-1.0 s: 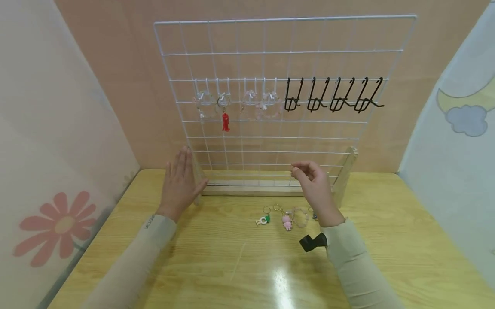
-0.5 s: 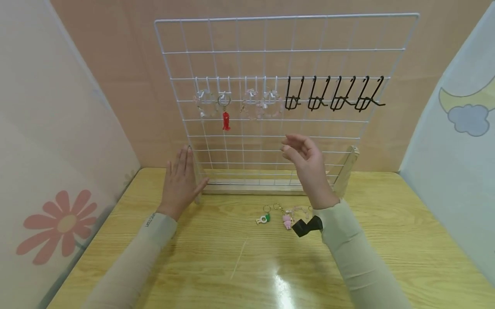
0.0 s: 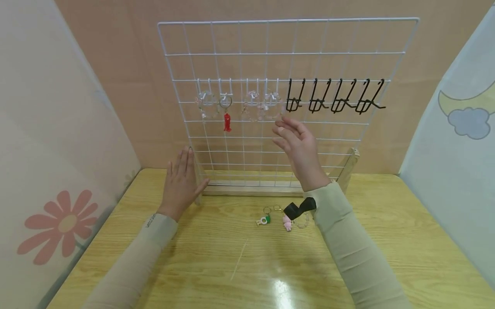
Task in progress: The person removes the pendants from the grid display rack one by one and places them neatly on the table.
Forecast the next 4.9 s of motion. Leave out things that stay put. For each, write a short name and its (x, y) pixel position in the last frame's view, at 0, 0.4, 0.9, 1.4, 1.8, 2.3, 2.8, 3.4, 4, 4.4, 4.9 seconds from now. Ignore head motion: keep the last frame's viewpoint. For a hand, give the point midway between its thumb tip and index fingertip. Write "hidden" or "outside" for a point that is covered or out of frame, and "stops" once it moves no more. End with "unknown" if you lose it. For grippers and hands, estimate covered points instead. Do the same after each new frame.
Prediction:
pale pink bead bracelet: (271, 108) (271, 109) (272, 110) (273, 110) (273, 110) (265, 127) (258, 156) (253, 180) (243, 205) (237, 219) (240, 219)
right hand: (285, 121) (281, 116) (282, 113) (284, 111) (282, 108) (272, 120) (266, 148) (256, 174) (243, 202) (239, 214) (244, 214)

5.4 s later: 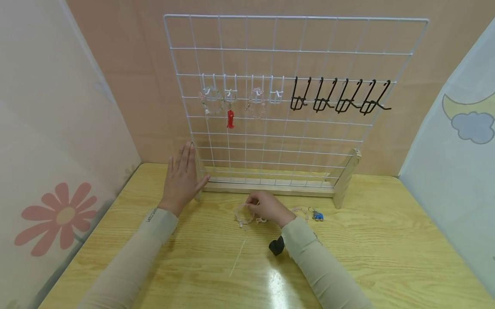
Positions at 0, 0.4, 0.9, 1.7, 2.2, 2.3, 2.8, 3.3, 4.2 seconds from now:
bead bracelet with gold tag: (257, 104) (257, 104) (257, 104) (257, 104) (257, 104) (257, 104) (256, 105) (259, 105) (256, 130)
right hand: (249, 209) (252, 204) (256, 185) (262, 140) (264, 118) (263, 118) (264, 116) (269, 111) (259, 113)

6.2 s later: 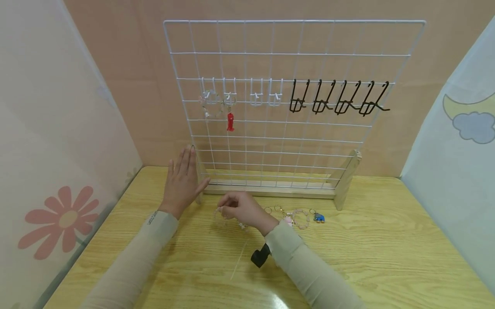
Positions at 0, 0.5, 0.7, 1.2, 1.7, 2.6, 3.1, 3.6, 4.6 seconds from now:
red figure keychain: (230, 119) (230, 119) (230, 119) (230, 119) (230, 119) (230, 119) (228, 123) (226, 124) (244, 150)
right hand: (221, 211) (227, 210) (231, 206) (235, 193) (244, 161) (238, 113) (231, 109) (229, 111) (248, 140)

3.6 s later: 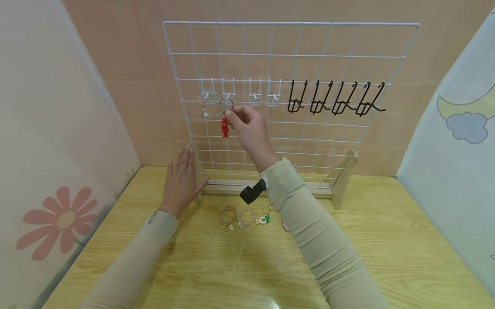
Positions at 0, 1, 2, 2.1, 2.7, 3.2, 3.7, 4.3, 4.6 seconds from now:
red figure keychain: (225, 124) (243, 149) (260, 199) (262, 203) (276, 223) (275, 227) stops
right hand: (228, 111) (246, 140) (265, 192) (267, 196) (281, 216) (281, 221) (280, 218) (280, 215) (273, 208)

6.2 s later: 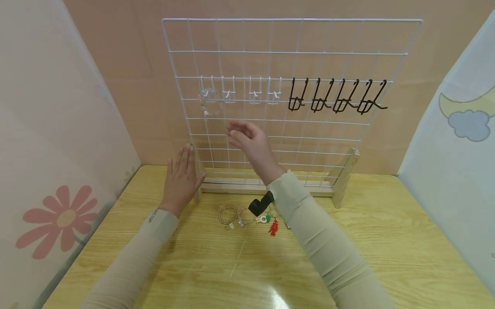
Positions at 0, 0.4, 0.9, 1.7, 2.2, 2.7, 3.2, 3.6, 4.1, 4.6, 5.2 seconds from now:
clear greenish bead bracelet: (211, 103) (211, 103) (208, 105) (206, 107) (204, 111) (213, 138) (222, 168) (228, 194) (233, 219) (242, 236) (247, 239)
right hand: (233, 126) (224, 115) (214, 113) (212, 110) (211, 110) (214, 127) (226, 164) (230, 188) (236, 215) (244, 228) (255, 230)

